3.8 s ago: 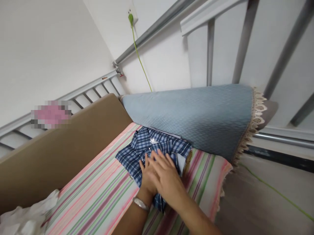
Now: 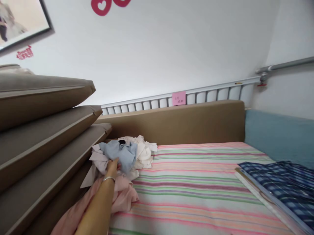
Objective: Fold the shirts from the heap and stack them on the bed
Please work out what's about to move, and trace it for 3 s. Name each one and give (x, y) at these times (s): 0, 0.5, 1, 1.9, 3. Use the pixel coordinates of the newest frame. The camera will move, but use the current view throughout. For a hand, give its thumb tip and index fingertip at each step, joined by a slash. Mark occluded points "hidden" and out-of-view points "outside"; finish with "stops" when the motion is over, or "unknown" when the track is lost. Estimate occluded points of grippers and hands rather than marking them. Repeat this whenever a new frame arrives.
light blue shirt: hidden (181, 219) (182, 231) outside outside

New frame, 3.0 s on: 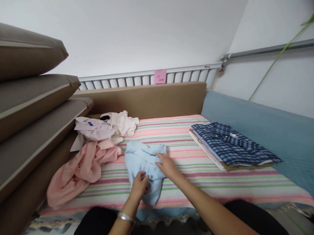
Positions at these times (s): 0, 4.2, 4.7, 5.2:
light blue shirt: (145, 170) (152, 170) (150, 167) (150, 167)
left hand: (150, 173)/(146, 173) (85, 127)/(81, 130) unknown
right hand: (158, 162)/(155, 156) (192, 109)/(200, 117) (185, 160)/(181, 156) (211, 196)/(211, 195)

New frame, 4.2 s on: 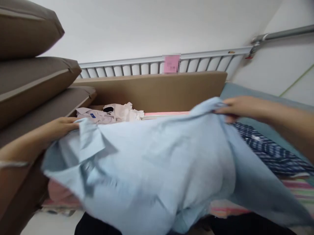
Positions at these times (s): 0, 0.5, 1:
light blue shirt: (157, 170) (154, 164) (154, 164)
right hand: (215, 104)/(222, 114) (196, 162)/(191, 157) (224, 205)/(222, 202)

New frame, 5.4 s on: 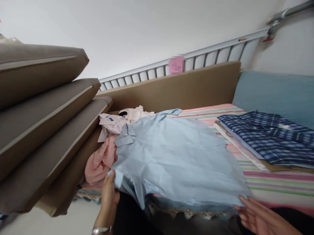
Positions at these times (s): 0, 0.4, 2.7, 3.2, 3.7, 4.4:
light blue shirt: (174, 160) (169, 145) (160, 158) (162, 158) (163, 157) (169, 149)
left hand: (115, 170)/(116, 170) (131, 140)/(131, 141) unknown
right hand: (239, 198)/(239, 199) (222, 156)/(226, 157) (256, 172)/(256, 176) unknown

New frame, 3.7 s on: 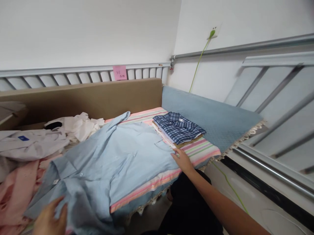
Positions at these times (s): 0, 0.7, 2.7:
light blue shirt: (108, 170) (114, 159) (126, 158)
left hand: (78, 196)/(77, 191) (146, 163)/(146, 163) (150, 184)/(152, 183)
right hand: (172, 154)/(171, 150) (171, 166)/(170, 149) (177, 153)/(173, 148)

